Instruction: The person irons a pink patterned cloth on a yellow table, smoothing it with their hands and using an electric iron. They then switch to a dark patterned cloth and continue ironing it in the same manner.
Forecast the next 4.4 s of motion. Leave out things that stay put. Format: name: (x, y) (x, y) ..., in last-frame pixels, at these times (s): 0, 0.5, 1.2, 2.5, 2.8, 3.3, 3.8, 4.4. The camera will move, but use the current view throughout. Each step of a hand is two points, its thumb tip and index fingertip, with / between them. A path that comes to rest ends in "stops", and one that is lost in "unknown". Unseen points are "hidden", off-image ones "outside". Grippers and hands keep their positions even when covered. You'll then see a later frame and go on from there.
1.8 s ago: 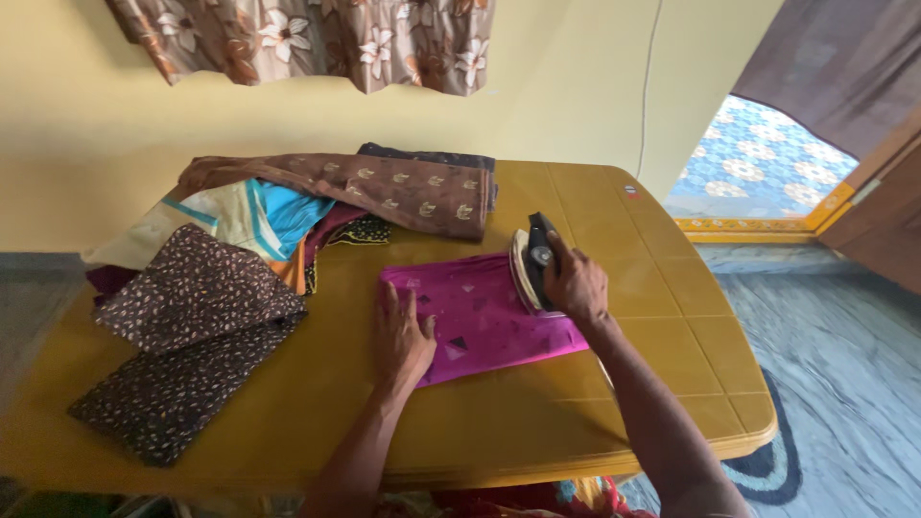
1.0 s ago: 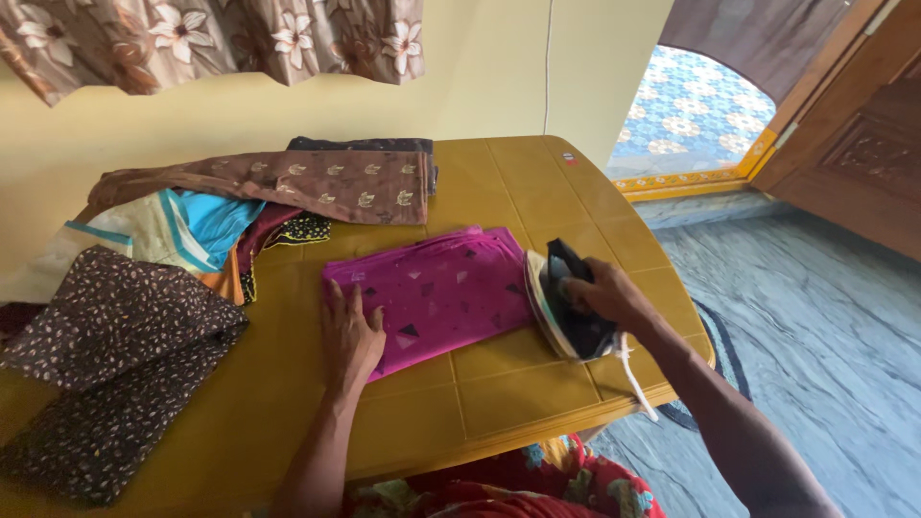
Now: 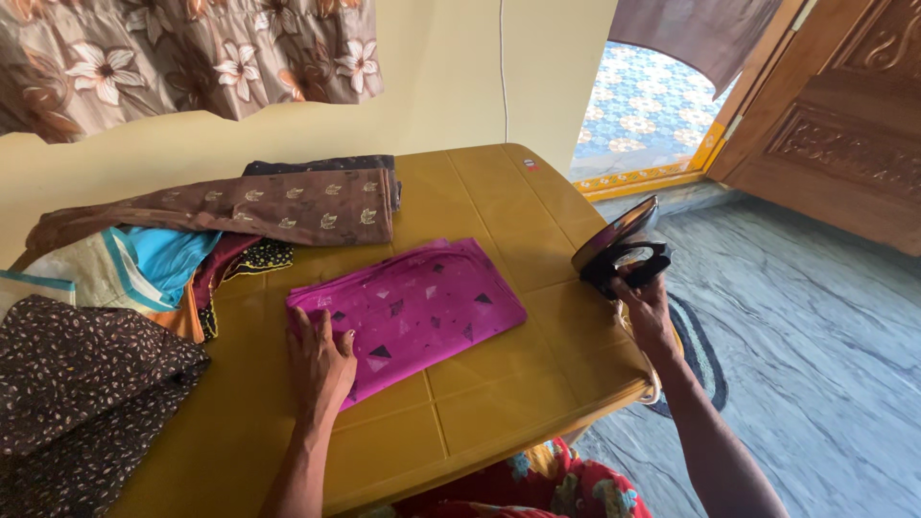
black electric iron: (620, 252) (604, 279) stops
pink patterned cloth: (409, 314) (409, 314) (412, 313) (263, 381) (204, 441) (194, 443) (207, 447) (207, 447)
dark speckled cloth: (83, 400) (83, 400) (83, 400) (83, 400) (83, 400) (83, 400) (83, 400) (78, 361)
left hand: (350, 332)/(324, 309) (351, 333)/(322, 309) (333, 335)/(276, 317) (141, 450)/(72, 430) (147, 510)/outside (177, 500)/(80, 502) (82, 365)/outside (39, 265)/(29, 257)
right hand: (618, 282)/(629, 271) (629, 283)/(663, 267) (482, 298)/(507, 268) (365, 285)/(359, 262) (275, 333)/(261, 286) (257, 372)/(239, 341) (304, 362)/(284, 340) (307, 359)/(289, 338)

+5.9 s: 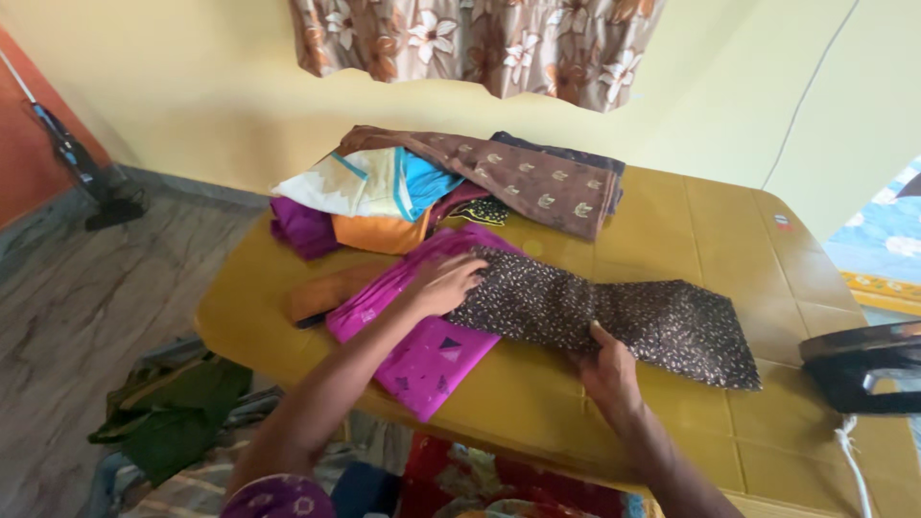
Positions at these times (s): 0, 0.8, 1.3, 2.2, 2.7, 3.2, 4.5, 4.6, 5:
black electric iron: (863, 368) (863, 368) (863, 368) (863, 368) (863, 368) (884, 319) (703, 301) (705, 306) (689, 346)
pink patterned cloth: (420, 328) (426, 306) (396, 304) (378, 302) stops
dark speckled cloth: (597, 314) (617, 326) (609, 319) (600, 320) (591, 319) stops
left hand: (479, 279)/(484, 266) (435, 274)/(398, 242) (383, 262)/(361, 251) (473, 337)/(506, 307) (491, 361)/(510, 331) (625, 381)/(643, 345) (494, 311)/(495, 289) (489, 309)/(489, 285) (489, 308)/(486, 279)
right hand: (596, 326)/(586, 318) (619, 335)/(602, 326) (609, 327)/(593, 322) (710, 393)/(712, 351) (861, 401)/outside (900, 345)/(914, 361) (720, 291)/(722, 257) (721, 297)/(725, 261) (707, 349)/(713, 308)

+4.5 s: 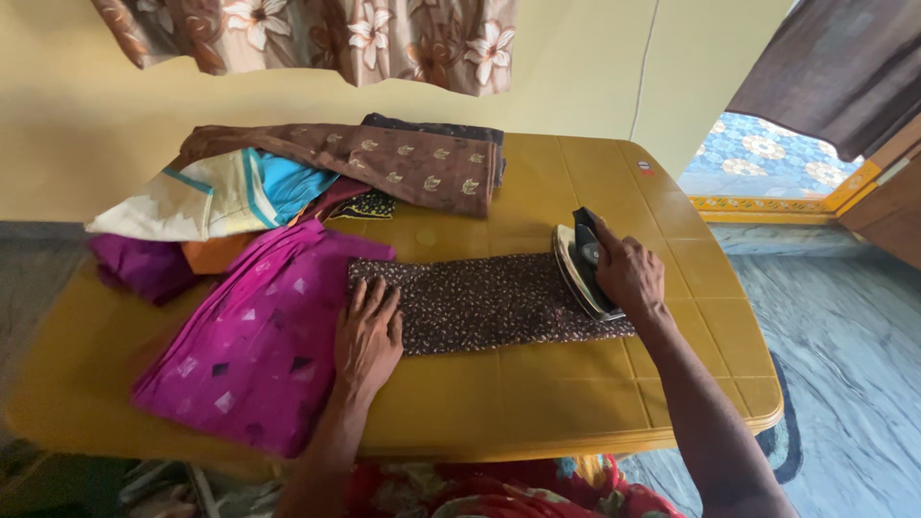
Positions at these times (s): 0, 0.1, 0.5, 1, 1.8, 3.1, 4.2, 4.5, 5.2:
black electric iron: (587, 266) (590, 271) (582, 317) (595, 295) (711, 304) (704, 303) (706, 299) (715, 297) (621, 260)
dark speckled cloth: (489, 302) (489, 302) (489, 302) (489, 302) (532, 276) (538, 321) (541, 278) (533, 300) (533, 300)
left hand: (396, 313)/(394, 289) (391, 311)/(386, 286) (390, 310)/(381, 280) (392, 311)/(359, 272) (411, 247)/(394, 217) (526, 395)/(544, 381) (542, 267)/(543, 243) (549, 329)/(564, 307) (544, 335)/(558, 313)
right hand: (601, 249)/(598, 218) (603, 255)/(601, 221) (598, 307)/(597, 268) (615, 280)/(606, 244) (733, 291)/(738, 261) (723, 294)/(727, 264) (724, 295)/(734, 262) (732, 284)/(744, 252) (640, 250)/(637, 221)

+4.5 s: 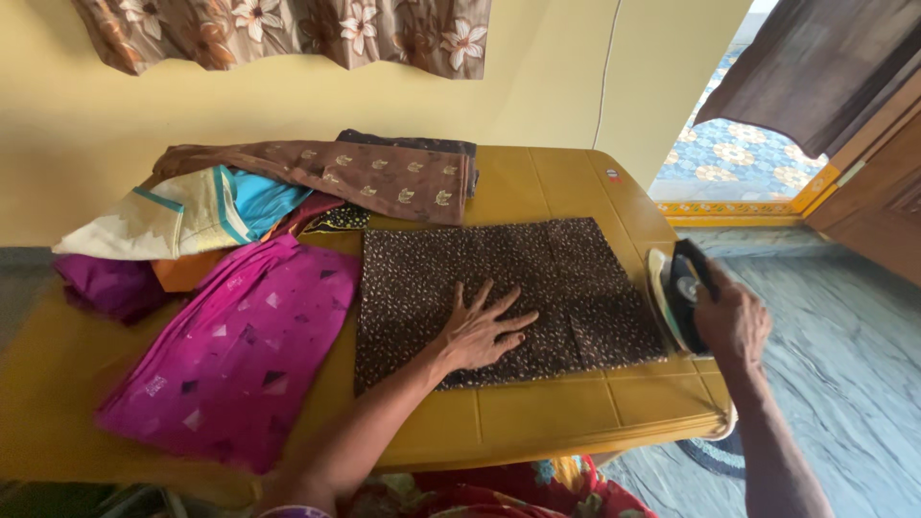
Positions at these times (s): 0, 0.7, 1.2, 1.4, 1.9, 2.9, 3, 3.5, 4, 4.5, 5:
black electric iron: (679, 299) (588, 267) (611, 299) (630, 329) (561, 264) (517, 272) (514, 265) (510, 334) (467, 289) (458, 277) (424, 346)
left hand: (521, 338)/(536, 315) (515, 344)/(529, 321) (505, 329)/(507, 298) (454, 300)/(448, 275) (428, 299)/(424, 272) (425, 299)/(422, 273) (421, 298)/(419, 272) (391, 286)/(389, 266) (383, 293)/(381, 267) (368, 297)/(371, 266) (362, 285)/(373, 257)
right hand: (696, 286)/(705, 254) (607, 256)/(603, 227) (631, 287)/(627, 255) (647, 320)/(645, 284) (575, 253)/(571, 221) (530, 263)/(527, 226) (526, 256)/(523, 221) (528, 328)/(523, 286) (478, 277)/(474, 243) (474, 279)/(472, 240) (446, 345)/(436, 318)

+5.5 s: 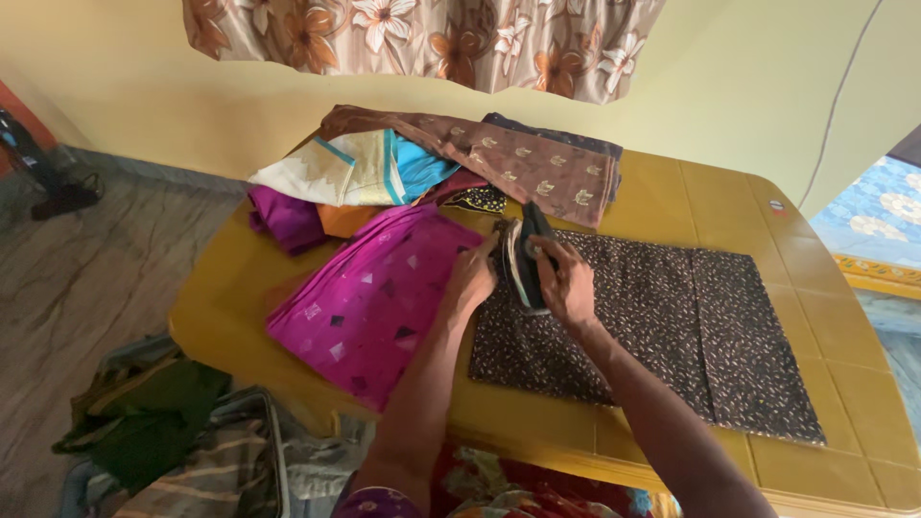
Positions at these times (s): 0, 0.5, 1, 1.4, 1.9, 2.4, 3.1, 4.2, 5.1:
black electric iron: (527, 259) (516, 302) (515, 311) (524, 251) (549, 273) (593, 338) (627, 262) (671, 291) (741, 366)
left hand: (486, 259)/(495, 232) (492, 248)/(500, 231) (502, 255)/(493, 221) (494, 259)/(495, 236) (495, 270)/(503, 244) (492, 273)/(503, 245) (491, 274)/(501, 248) (581, 330)/(591, 302) unknown
right hand: (542, 252)/(536, 235) (532, 301)/(525, 280) (528, 313)/(522, 291) (535, 243)/(531, 229) (559, 267)/(553, 256) (610, 345)/(602, 322) (637, 258)/(631, 246) (687, 291)/(678, 278) (766, 379)/(755, 361)

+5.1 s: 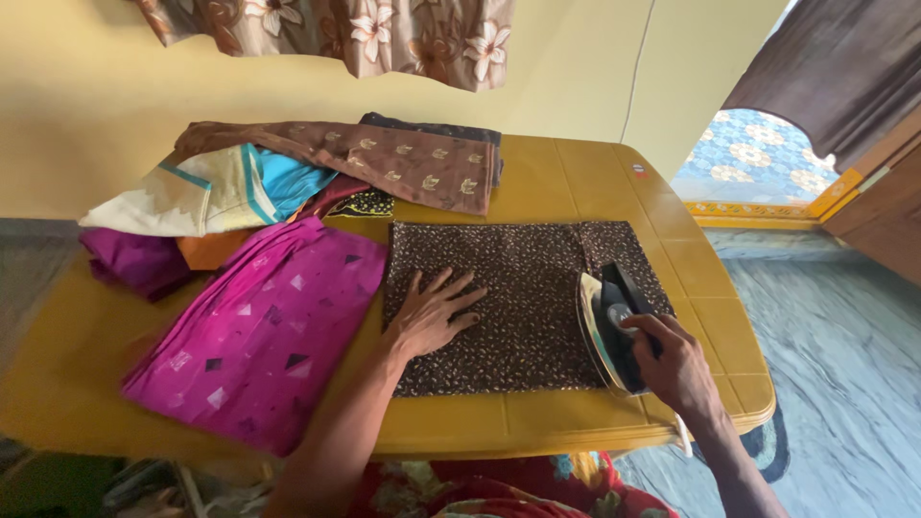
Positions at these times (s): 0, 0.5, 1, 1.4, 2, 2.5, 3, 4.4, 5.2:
black electric iron: (614, 327) (584, 250) (615, 299) (624, 332) (638, 278) (588, 269) (521, 253) (528, 346) (643, 331)
right hand: (635, 335)/(625, 320) (598, 248)/(592, 240) (637, 303)/(629, 292) (643, 341)/(633, 330) (657, 278)/(649, 274) (600, 266)/(589, 256) (538, 250)/(526, 248) (545, 352)/(534, 339) (656, 336)/(647, 324)

